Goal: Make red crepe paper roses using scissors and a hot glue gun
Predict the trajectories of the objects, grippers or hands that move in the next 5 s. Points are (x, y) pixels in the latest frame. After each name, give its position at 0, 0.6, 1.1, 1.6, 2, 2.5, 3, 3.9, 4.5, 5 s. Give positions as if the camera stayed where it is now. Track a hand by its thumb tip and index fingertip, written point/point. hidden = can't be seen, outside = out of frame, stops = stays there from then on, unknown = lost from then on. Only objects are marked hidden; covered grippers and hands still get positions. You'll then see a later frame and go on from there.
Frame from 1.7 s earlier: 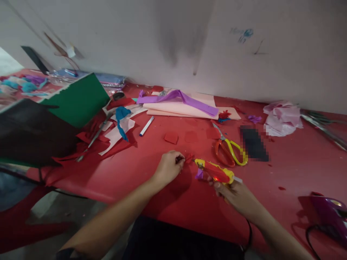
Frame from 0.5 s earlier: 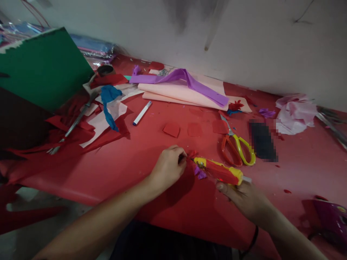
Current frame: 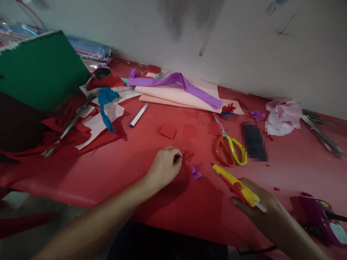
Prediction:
yellow and red hot glue gun: (239, 188) (258, 187) (271, 190) stops
red crepe paper rosebud on a stick: (187, 156) (203, 133) (219, 137) (217, 135) (217, 135) (216, 136) (219, 136) (218, 134) (219, 134) (222, 136)
left hand: (178, 159)/(183, 161) (196, 141)/(196, 141) (213, 139)/(212, 141) (210, 139)/(210, 140) (209, 139)/(210, 140) (206, 141)/(210, 141) (208, 142)/(210, 143) (214, 140)/(214, 139) (212, 143)/(214, 142) (207, 144)/(215, 143)
right hand: (234, 198)/(232, 195) (255, 183)/(248, 172) (219, 139)/(217, 136) (216, 139)/(214, 137) (214, 140)/(212, 138) (216, 140)/(216, 139) (219, 140)/(219, 138) (219, 140)/(221, 136) (220, 140)/(221, 138) (218, 141)/(220, 139)

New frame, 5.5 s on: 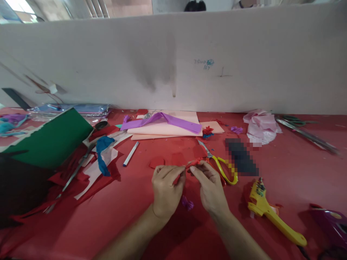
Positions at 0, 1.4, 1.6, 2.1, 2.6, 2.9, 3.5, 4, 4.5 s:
left hand: (182, 171)/(187, 169) (185, 168)/(187, 172) (186, 167)/(187, 172) (186, 166)/(188, 170) (189, 170)/(192, 167) (191, 172)/(192, 170) (187, 170)/(189, 166) (181, 163)/(181, 166) (183, 167)/(184, 169)

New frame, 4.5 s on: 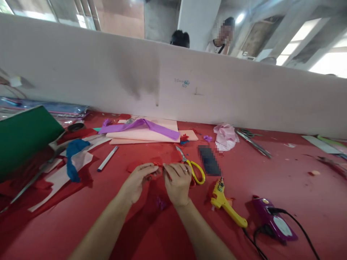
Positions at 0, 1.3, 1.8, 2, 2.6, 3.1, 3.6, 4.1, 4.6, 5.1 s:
red crepe paper rosebud on a stick: (160, 167) (156, 166) (154, 172) (154, 174) (156, 175) (157, 171) (159, 168) (155, 169) stops
left hand: (157, 168)/(158, 170) (152, 170)/(153, 170) (149, 170)/(150, 171) (150, 173)/(150, 175) (151, 173)/(151, 175) (154, 173)/(153, 175) (151, 172)/(152, 170) (150, 172)/(149, 171) (152, 172)/(151, 170) (147, 170)/(148, 171)
right hand: (165, 168)/(162, 165) (164, 169)/(162, 167) (163, 172)/(159, 171) (162, 173)/(158, 171) (161, 174)/(156, 174) (161, 172)/(158, 171) (164, 170)/(160, 169) (165, 170)/(160, 168) (165, 170)/(161, 168) (163, 171)/(160, 170)

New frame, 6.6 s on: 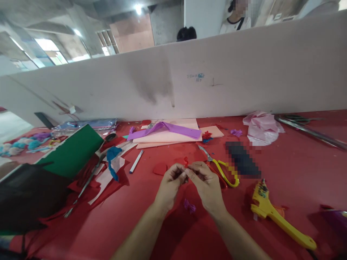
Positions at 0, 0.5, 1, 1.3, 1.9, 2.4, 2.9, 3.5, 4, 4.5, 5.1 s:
red crepe paper rosebud on a stick: (186, 162) (185, 166) (193, 164) (193, 164) (190, 167) (186, 169) (189, 171) (190, 172) (189, 171) (185, 167) (151, 150)
left hand: (188, 173)/(185, 172) (186, 173)/(182, 172) (189, 174)/(188, 173) (189, 174)/(188, 173) (188, 173)/(186, 172) (188, 176)/(188, 174) (190, 178)/(190, 177) (189, 178)/(189, 178) (189, 179)/(188, 179) (186, 176)/(185, 177) (157, 158)/(155, 159)
right hand: (187, 171)/(186, 169) (188, 173)/(188, 168) (196, 169)/(196, 166) (197, 169)/(195, 169) (194, 172)/(192, 173) (193, 175)/(193, 171) (194, 173)/(193, 172) (194, 171)/(195, 174) (192, 171)/(193, 175) (191, 173)/(189, 169) (203, 163)/(200, 161)

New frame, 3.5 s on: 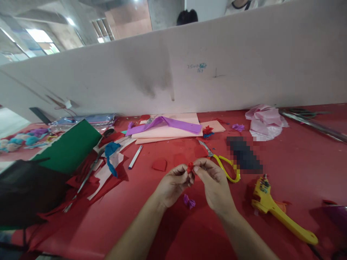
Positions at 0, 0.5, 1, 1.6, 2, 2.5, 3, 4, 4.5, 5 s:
yellow and red hot glue gun: (271, 206) (271, 206) (271, 206) (271, 206) (271, 206) (271, 206) (271, 206) (270, 204) (273, 195) (277, 182)
red crepe paper rosebud on a stick: (190, 168) (189, 167) (185, 163) (150, 145) (127, 145) (137, 152) (135, 144) (146, 164) (141, 168) hidden
red crepe paper petal: hidden hidden hidden hidden (184, 155) (164, 168) (167, 166) hidden hidden (164, 167)
left hand: (189, 174)/(189, 174) (188, 175)/(188, 176) (186, 172)/(185, 173) (156, 154)/(153, 154) (137, 151)/(135, 153) (139, 157)/(139, 159) (141, 151)/(139, 153) (144, 168)/(145, 169) (139, 173)/(140, 169) (160, 166)/(158, 165)
right hand: (194, 167)/(195, 170) (192, 168)/(193, 171) (191, 169)/(189, 164) (203, 159)/(201, 157) (183, 158)/(184, 151) (162, 167)/(162, 166) (168, 166)/(167, 165) (274, 213)/(274, 199) unknown

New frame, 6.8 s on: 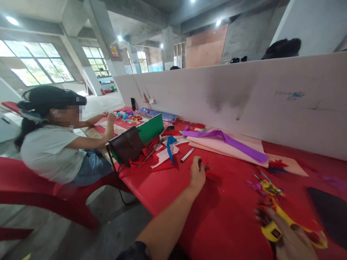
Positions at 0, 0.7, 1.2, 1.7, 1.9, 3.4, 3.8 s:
yellow and red hot glue gun: hidden (276, 213) (265, 202) (300, 246) (289, 251) (265, 225) hidden
red crepe paper petal: (207, 168) (247, 210) (233, 201) (231, 197) (233, 201) (232, 203) (234, 201)
left hand: (206, 161)/(205, 162) (242, 201)/(238, 196) (240, 210)/(239, 209) (231, 198)/(231, 196) (224, 192)/(234, 197) (219, 199)/(229, 207) (220, 200)/(229, 206)

